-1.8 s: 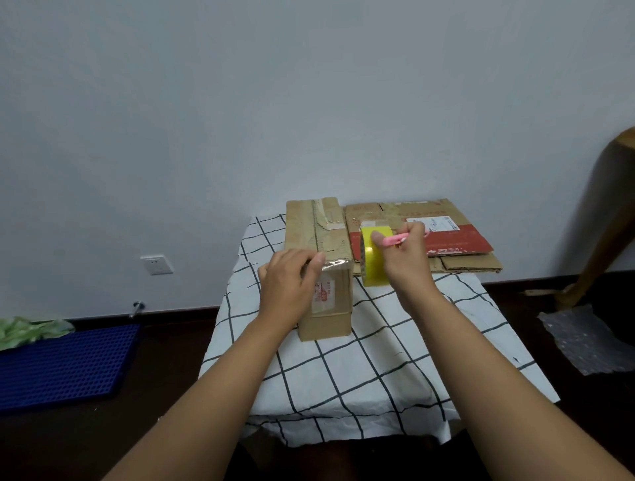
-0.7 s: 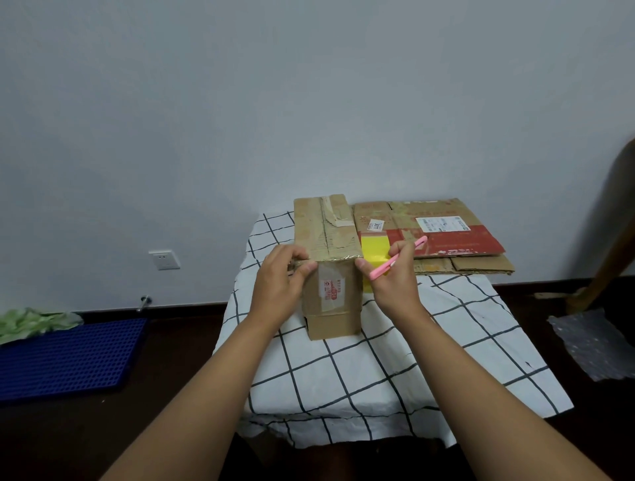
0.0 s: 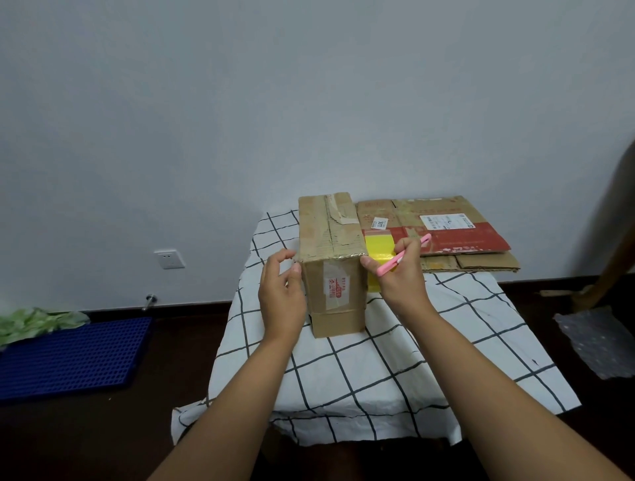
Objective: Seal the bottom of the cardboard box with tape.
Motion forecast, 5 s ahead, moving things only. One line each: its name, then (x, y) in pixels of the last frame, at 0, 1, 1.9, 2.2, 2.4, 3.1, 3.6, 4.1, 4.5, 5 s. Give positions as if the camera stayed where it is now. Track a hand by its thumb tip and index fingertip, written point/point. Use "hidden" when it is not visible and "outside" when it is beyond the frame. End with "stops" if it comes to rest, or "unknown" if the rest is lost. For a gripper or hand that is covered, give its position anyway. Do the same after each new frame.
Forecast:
small brown cardboard box: (332, 264) (334, 262) (330, 255) (336, 265) (326, 277) (335, 289) (330, 287) (343, 284) (332, 289) (329, 289)
yellow tape roll: (380, 258) (380, 258) (412, 257) (420, 237) (418, 240) (425, 244) (417, 244) (406, 262) (389, 270) (388, 260)
pink utility knife: (403, 255) (404, 255) (438, 256) (446, 239) (443, 245) (452, 244) (441, 242) (433, 265) (416, 275) (420, 272)
left hand: (294, 265)/(296, 254) (337, 264)/(341, 248) (359, 260)/(351, 252) (302, 276)/(302, 263) (280, 287)/(286, 273) (288, 267)/(310, 246) (392, 304)/(342, 260) (343, 279)/(338, 251) (325, 291)/(328, 264) (331, 276)/(327, 246)
right hand: (364, 254)/(392, 249) (365, 255)/(394, 250) (396, 249)/(425, 247) (404, 229)/(436, 231) (401, 234)/(432, 236) (409, 237)/(441, 236) (400, 236)/(428, 235) (385, 262)/(416, 256) (369, 274)/(400, 271) (372, 284)/(402, 271)

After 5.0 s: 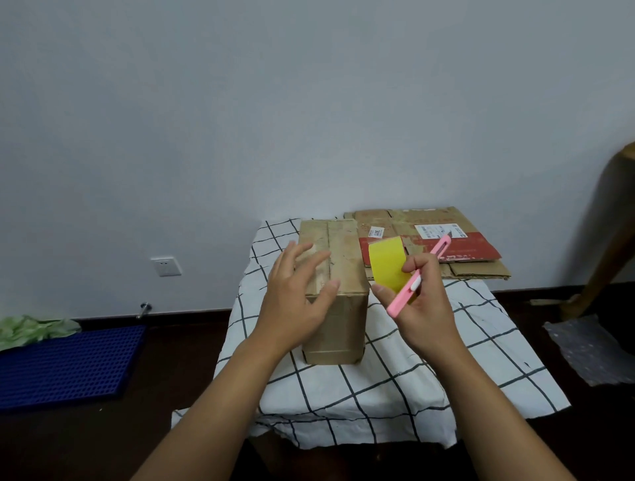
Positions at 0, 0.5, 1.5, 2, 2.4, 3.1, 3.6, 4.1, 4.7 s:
yellow tape roll: (389, 265) (380, 268) (368, 248) (365, 247) (390, 247) (414, 284) (405, 294) (404, 301) (402, 303)
pink utility knife: (419, 276) (413, 280) (398, 250) (413, 236) (415, 205) (416, 230) (396, 242) (387, 248) (385, 253)
left hand: (335, 279)/(331, 251) (359, 243)/(365, 241) (335, 222)/(341, 229) (327, 206)/(325, 217) (308, 213)/(309, 223) (295, 257)/(298, 269) (294, 280)/(291, 292) (292, 283)/(289, 294) (291, 286)/(291, 297)
right hand: (374, 288)/(402, 275) (368, 301)/(396, 280) (360, 279)/(387, 254) (367, 232)/(406, 227) (371, 224)/(401, 208) (385, 258)/(404, 236) (372, 265)/(382, 247) (370, 273)/(375, 251) (366, 279)/(373, 260)

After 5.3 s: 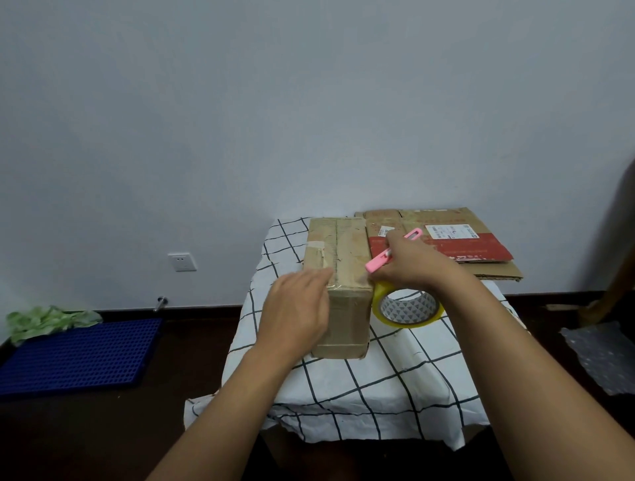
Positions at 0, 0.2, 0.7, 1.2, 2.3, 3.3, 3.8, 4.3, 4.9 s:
yellow tape roll: (407, 300) (409, 302) (416, 298) (442, 308) (429, 310) (428, 308) (414, 311) stops
pink utility knife: (394, 251) (394, 250) (417, 253) (427, 258) (427, 268) (425, 269) (436, 263) (445, 274) (425, 264)
left hand: (323, 290)/(330, 270) (340, 307)/(335, 280) (367, 300)/(367, 268) (374, 296)/(376, 268) (378, 304)/(376, 272) (387, 320)/(378, 308) (377, 318)/(378, 284) (379, 314)/(382, 277) (381, 312)/(374, 268)
right hand: (369, 276)/(380, 255) (372, 274)/(381, 256) (389, 258)/(409, 254) (396, 279)/(414, 263) (408, 275)/(419, 273) (404, 281)/(417, 274) (418, 247)/(415, 252) (428, 268)/(430, 266) (416, 256)/(407, 270)

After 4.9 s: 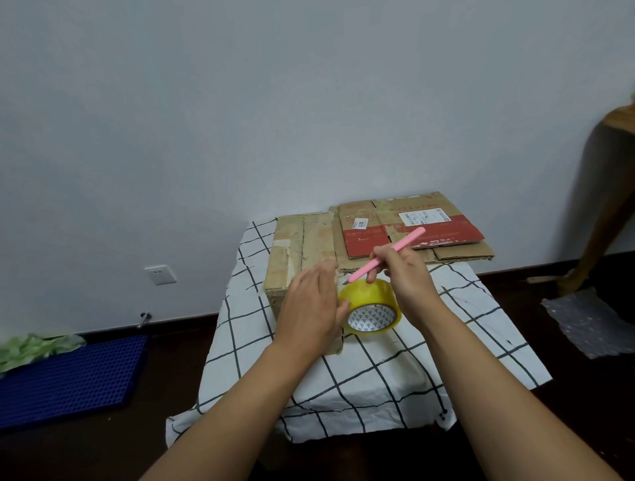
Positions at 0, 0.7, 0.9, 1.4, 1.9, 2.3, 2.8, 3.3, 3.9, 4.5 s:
yellow tape roll: (370, 306) (370, 306) (369, 306) (371, 364) stops
pink utility knife: (387, 255) (380, 255) (384, 253) (371, 260) (382, 281) (379, 260) (362, 254) (383, 263) (364, 284) (359, 261)
left hand: (349, 308)/(336, 265) (348, 304)/(333, 263) (350, 304)/(334, 262) (354, 307)/(334, 262) (348, 301)/(336, 262) (338, 296)/(330, 256) (323, 299)/(322, 275) (316, 310)/(317, 277) (287, 295)/(263, 265) (291, 279)/(269, 281)
right hand: (378, 247)/(369, 262) (370, 249)/(365, 266) (373, 248)/(365, 259) (361, 255)/(358, 262) (371, 271)/(366, 274) (355, 260)/(362, 264) (338, 271)/(346, 255) (352, 263)/(365, 258) (333, 285)/(348, 284) (312, 282)/(336, 266)

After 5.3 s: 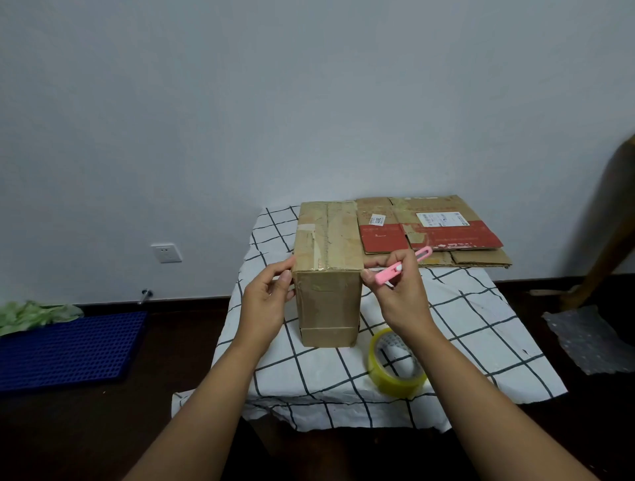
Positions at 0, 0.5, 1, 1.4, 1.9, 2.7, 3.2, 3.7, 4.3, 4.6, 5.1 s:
small brown cardboard box: (328, 273) (329, 272) (328, 274) (328, 274) (308, 213) (323, 191) (309, 234) (302, 273) (288, 224) (272, 204) (271, 200)
pink utility knife: (403, 265) (391, 272) (387, 247) (378, 252) (381, 210) (373, 222) (369, 228) (349, 279) (329, 230) (312, 201) (307, 205)
left hand: (288, 272)/(297, 259) (287, 268)/(296, 258) (304, 241)/(302, 246) (328, 254)/(327, 250) (320, 241)/(290, 211) (310, 248)/(281, 206) (262, 232)/(294, 234) (264, 295)/(270, 282) (271, 234)/(268, 226) (265, 215)/(251, 201) (260, 217)/(251, 204)
right hand: (364, 274)/(383, 268) (364, 276)/(383, 278) (351, 233)/(367, 241) (337, 250)/(357, 250) (355, 199)/(363, 204) (370, 188)/(339, 209) (357, 223)/(349, 231) (334, 279)/(340, 276) (307, 219)/(315, 227) (290, 193)/(302, 201) (284, 213)/(296, 203)

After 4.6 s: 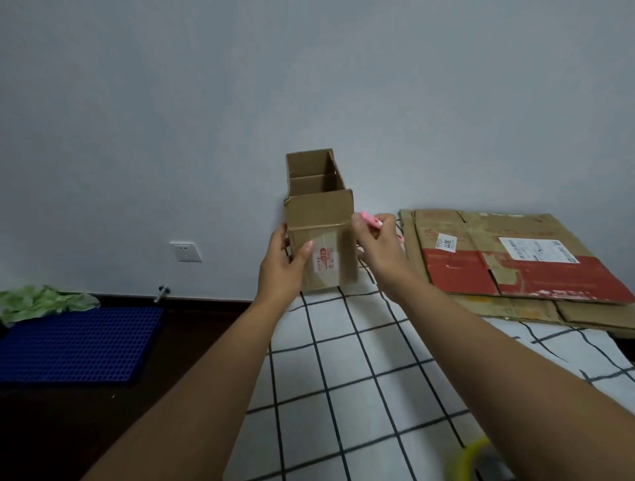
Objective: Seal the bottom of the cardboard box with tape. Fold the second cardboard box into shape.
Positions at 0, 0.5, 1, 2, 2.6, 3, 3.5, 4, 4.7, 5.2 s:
small brown cardboard box: (319, 222) (314, 210) (312, 204) (314, 205) (314, 205) (314, 205) (314, 205) (314, 205) hidden hidden
pink utility knife: (378, 224) (364, 224) (358, 222) (481, 304) (526, 405) (541, 425) (541, 425) (541, 425) (541, 425) hidden
red and brown cardboard box: (516, 256) (516, 256) (516, 256) (516, 256) (516, 256) (516, 256) (509, 259) (500, 247) (400, 268) (350, 265)
left hand: (310, 238)/(291, 216) (300, 234)/(289, 214) (300, 225)/(290, 207) (398, 310)/(376, 274) (463, 331)/(447, 300) (457, 301)/(442, 277) (452, 265)/(447, 263) (443, 258)/(437, 253) (277, 331)/(273, 291) (260, 332)/(198, 277)
right hand: (349, 213)/(361, 221) (332, 231)/(349, 219) (334, 228)/(344, 218) (487, 313)/(490, 324) (553, 414)/(517, 408) (528, 298)/(530, 310) (478, 288)/(491, 270) (489, 294)/(500, 268) (552, 280)/(575, 252) (491, 288)/(539, 256)

